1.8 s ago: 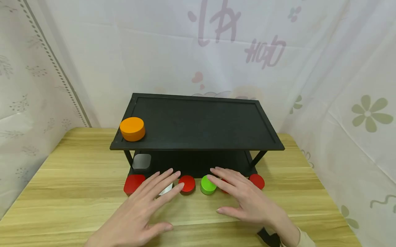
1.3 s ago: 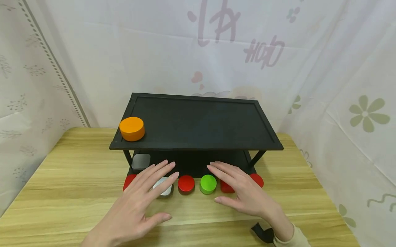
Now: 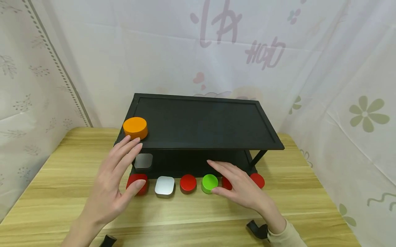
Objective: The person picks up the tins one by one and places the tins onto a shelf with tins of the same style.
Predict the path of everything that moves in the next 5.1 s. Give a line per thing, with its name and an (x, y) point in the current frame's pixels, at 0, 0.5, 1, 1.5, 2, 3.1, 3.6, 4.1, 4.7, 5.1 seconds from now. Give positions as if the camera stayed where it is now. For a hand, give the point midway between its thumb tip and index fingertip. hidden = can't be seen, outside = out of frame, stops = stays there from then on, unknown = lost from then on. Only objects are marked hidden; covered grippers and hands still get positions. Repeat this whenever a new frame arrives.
left hand: (137, 163) (124, 149) (118, 143) (113, 137) (110, 134) (117, 137) stops
right hand: (206, 178) (203, 180) (202, 180) (201, 181) (202, 182) stops

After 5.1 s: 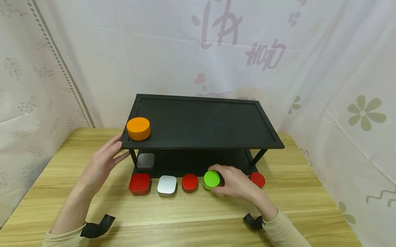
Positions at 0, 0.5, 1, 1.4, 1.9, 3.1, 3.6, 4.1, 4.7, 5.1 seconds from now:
round green tin: (212, 180) (211, 178) (211, 176) (210, 175) (207, 170) (196, 147) (188, 138) (181, 131) (178, 129) (177, 129)
right hand: (205, 183) (204, 180) (204, 179) (203, 178) (201, 171) (189, 147) (182, 137) (175, 131) (172, 129) (170, 129)

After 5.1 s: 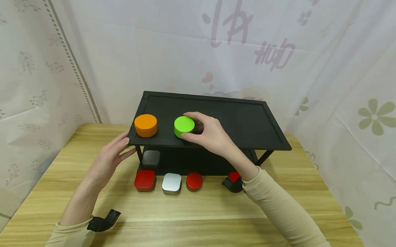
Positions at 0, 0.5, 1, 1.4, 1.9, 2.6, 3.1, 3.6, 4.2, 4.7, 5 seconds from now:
right hand: (177, 127) (176, 126) (177, 126) (178, 126) (182, 125) (192, 128) (201, 133) (207, 141) (206, 155) (204, 160) (201, 162)

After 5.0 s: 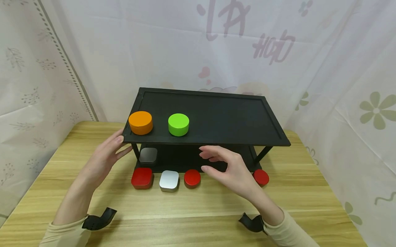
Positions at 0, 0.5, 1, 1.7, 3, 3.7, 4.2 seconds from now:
right hand: (197, 160) (194, 161) (193, 163) (190, 166) (185, 176) (185, 180) (186, 180)

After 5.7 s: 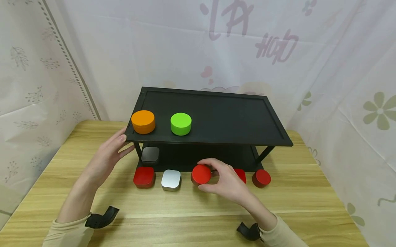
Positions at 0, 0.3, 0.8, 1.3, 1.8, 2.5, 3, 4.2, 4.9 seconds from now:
round red tin: (200, 175) (203, 174) (205, 172) (208, 167) (214, 159) (223, 140) (224, 131) (219, 124) (217, 125)
right hand: (194, 177) (196, 175) (198, 174) (202, 169) (208, 160) (217, 140) (218, 130) (212, 122) (211, 123)

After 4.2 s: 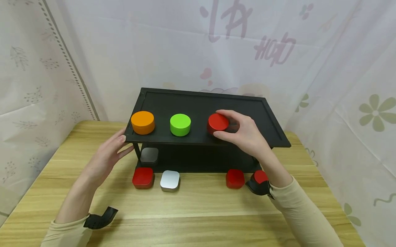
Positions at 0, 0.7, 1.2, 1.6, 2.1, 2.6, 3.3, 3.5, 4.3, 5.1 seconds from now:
right hand: (211, 123) (210, 124) (209, 124) (209, 125) (210, 125) (214, 126) (231, 132) (236, 133) (249, 139) (262, 146)

